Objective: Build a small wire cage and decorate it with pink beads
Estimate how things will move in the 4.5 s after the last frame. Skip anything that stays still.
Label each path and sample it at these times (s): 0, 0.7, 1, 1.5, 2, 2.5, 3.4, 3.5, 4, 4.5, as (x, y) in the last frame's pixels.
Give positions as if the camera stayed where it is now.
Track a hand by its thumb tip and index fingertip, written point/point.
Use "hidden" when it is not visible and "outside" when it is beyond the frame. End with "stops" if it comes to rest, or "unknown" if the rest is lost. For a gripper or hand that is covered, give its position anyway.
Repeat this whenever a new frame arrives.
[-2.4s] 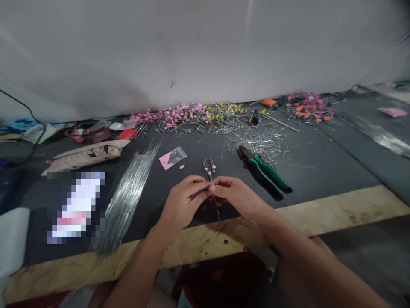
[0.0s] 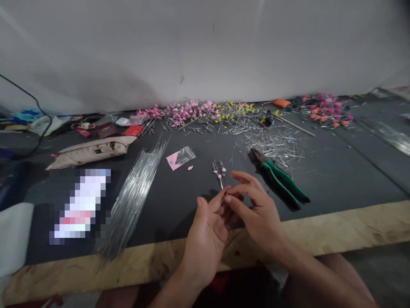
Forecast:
tiny pink clay bead: hidden (206, 186) (187, 181) (183, 183) hidden hidden hidden hidden (185, 184) (186, 186)
left hand: (199, 194)/(232, 187) (206, 191)/(205, 186) (188, 183)/(189, 183) (184, 194)/(185, 178) (192, 202)/(183, 183) (196, 196)/(185, 179) (197, 204)/(186, 185) (196, 209)/(187, 189) (194, 201)/(189, 184) (193, 205)/(190, 187)
right hand: (229, 197)/(226, 196) (234, 196)/(230, 191) (246, 185)/(243, 190) (244, 186)/(242, 190) (244, 188)/(242, 192) (244, 188)/(241, 193) (240, 189)/(236, 194) (239, 189)/(236, 194) (238, 188)/(234, 193) (234, 189)/(230, 194)

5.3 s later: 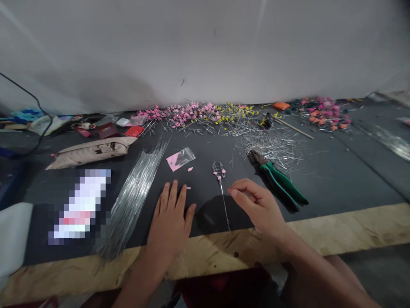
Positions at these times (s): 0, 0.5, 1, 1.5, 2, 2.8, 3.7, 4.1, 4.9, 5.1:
tiny pink clay bead: (188, 188) (187, 188) (186, 187) (184, 188) (182, 190) (178, 194) (221, 208) (225, 207) (225, 209) (227, 210)
left hand: (193, 207)/(186, 187) (192, 206)/(184, 188) (192, 206)/(189, 187) (192, 206)/(188, 188) (192, 207)/(183, 189) (179, 201)/(177, 194) (218, 207)/(220, 207) (223, 210)/(224, 207) (223, 213)/(223, 208) (224, 216)/(227, 204)
right hand: (233, 191)/(230, 195) (234, 187)/(232, 192) (235, 174)/(231, 169) (236, 171)/(233, 170) (237, 171)/(233, 170) (240, 168)/(236, 168) (224, 212)/(223, 205) (228, 209)/(227, 205) (230, 210)/(225, 209) (231, 209)/(227, 211)

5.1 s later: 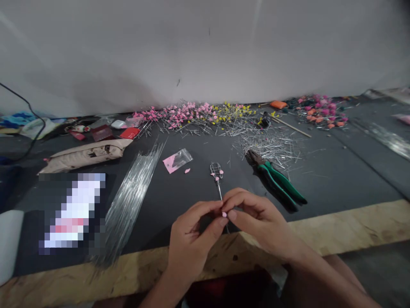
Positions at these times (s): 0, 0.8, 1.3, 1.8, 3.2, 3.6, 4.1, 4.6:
tiny pink clay bead: (224, 214) (224, 221) (219, 214) (199, 177) (217, 172) stops
left hand: (222, 220)/(225, 208) (221, 225)/(228, 218) (213, 215)/(219, 210) (199, 182)/(198, 179) (215, 172)/(215, 173) stops
right hand: (228, 213)/(224, 215) (225, 219)/(224, 221) (226, 211)/(223, 213) (226, 200)/(222, 193) (221, 204)/(214, 185) (221, 203)/(214, 183) (224, 202)/(215, 183) (228, 200)/(217, 186)

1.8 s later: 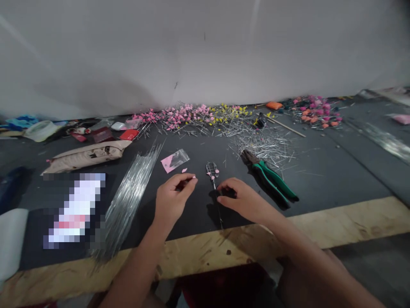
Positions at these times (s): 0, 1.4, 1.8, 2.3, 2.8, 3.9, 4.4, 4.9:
tiny pink clay bead: (194, 176) (212, 172) stops
small pink clay lump: (184, 170) hidden hidden hidden hidden (184, 171) (210, 195) (210, 202)
left hand: (195, 181)/(194, 178) (211, 172)/(211, 172) (211, 172)/(210, 173) (211, 172)/(210, 173) (210, 173)/(209, 173) (186, 176)/(186, 169) (207, 196)/(209, 195) (208, 205)/(213, 201)
right hand: (220, 198)/(217, 191) (216, 202)/(210, 184) (217, 201)/(210, 182) (219, 200)/(211, 182) (222, 199)/(212, 185) (224, 193)/(217, 183) (215, 198)/(212, 193) (214, 202)/(210, 205)

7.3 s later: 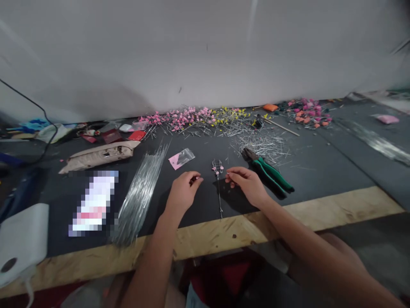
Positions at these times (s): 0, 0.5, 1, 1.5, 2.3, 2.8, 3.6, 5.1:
small pink clay lump: (198, 178) (198, 177) (200, 177) (206, 175) (211, 181) (213, 179) (193, 168) (195, 166)
left hand: (200, 179)/(201, 178) (201, 179)/(204, 176) (202, 179)/(202, 176) (205, 179)/(207, 175) (209, 185)/(210, 181) (209, 184)/(210, 183) (191, 171)/(197, 167) (207, 174)/(208, 171)
right hand: (229, 175)/(226, 173) (228, 173)/(226, 171) (226, 175)/(225, 175) (220, 179)/(217, 178) (213, 182)/(209, 181) (214, 181)/(211, 184) (220, 171)/(216, 170) unknown

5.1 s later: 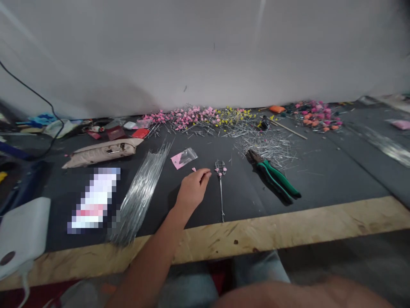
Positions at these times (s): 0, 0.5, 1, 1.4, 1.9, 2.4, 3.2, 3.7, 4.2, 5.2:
left hand: (209, 175)/(211, 172) (205, 174)/(208, 170) (202, 168)/(203, 164) (201, 167)/(203, 164) (200, 175)/(201, 170) (209, 199)/(201, 182) (212, 193)/(202, 176) (212, 208)/(201, 189) (212, 201)/(204, 183) (212, 200)/(201, 182)

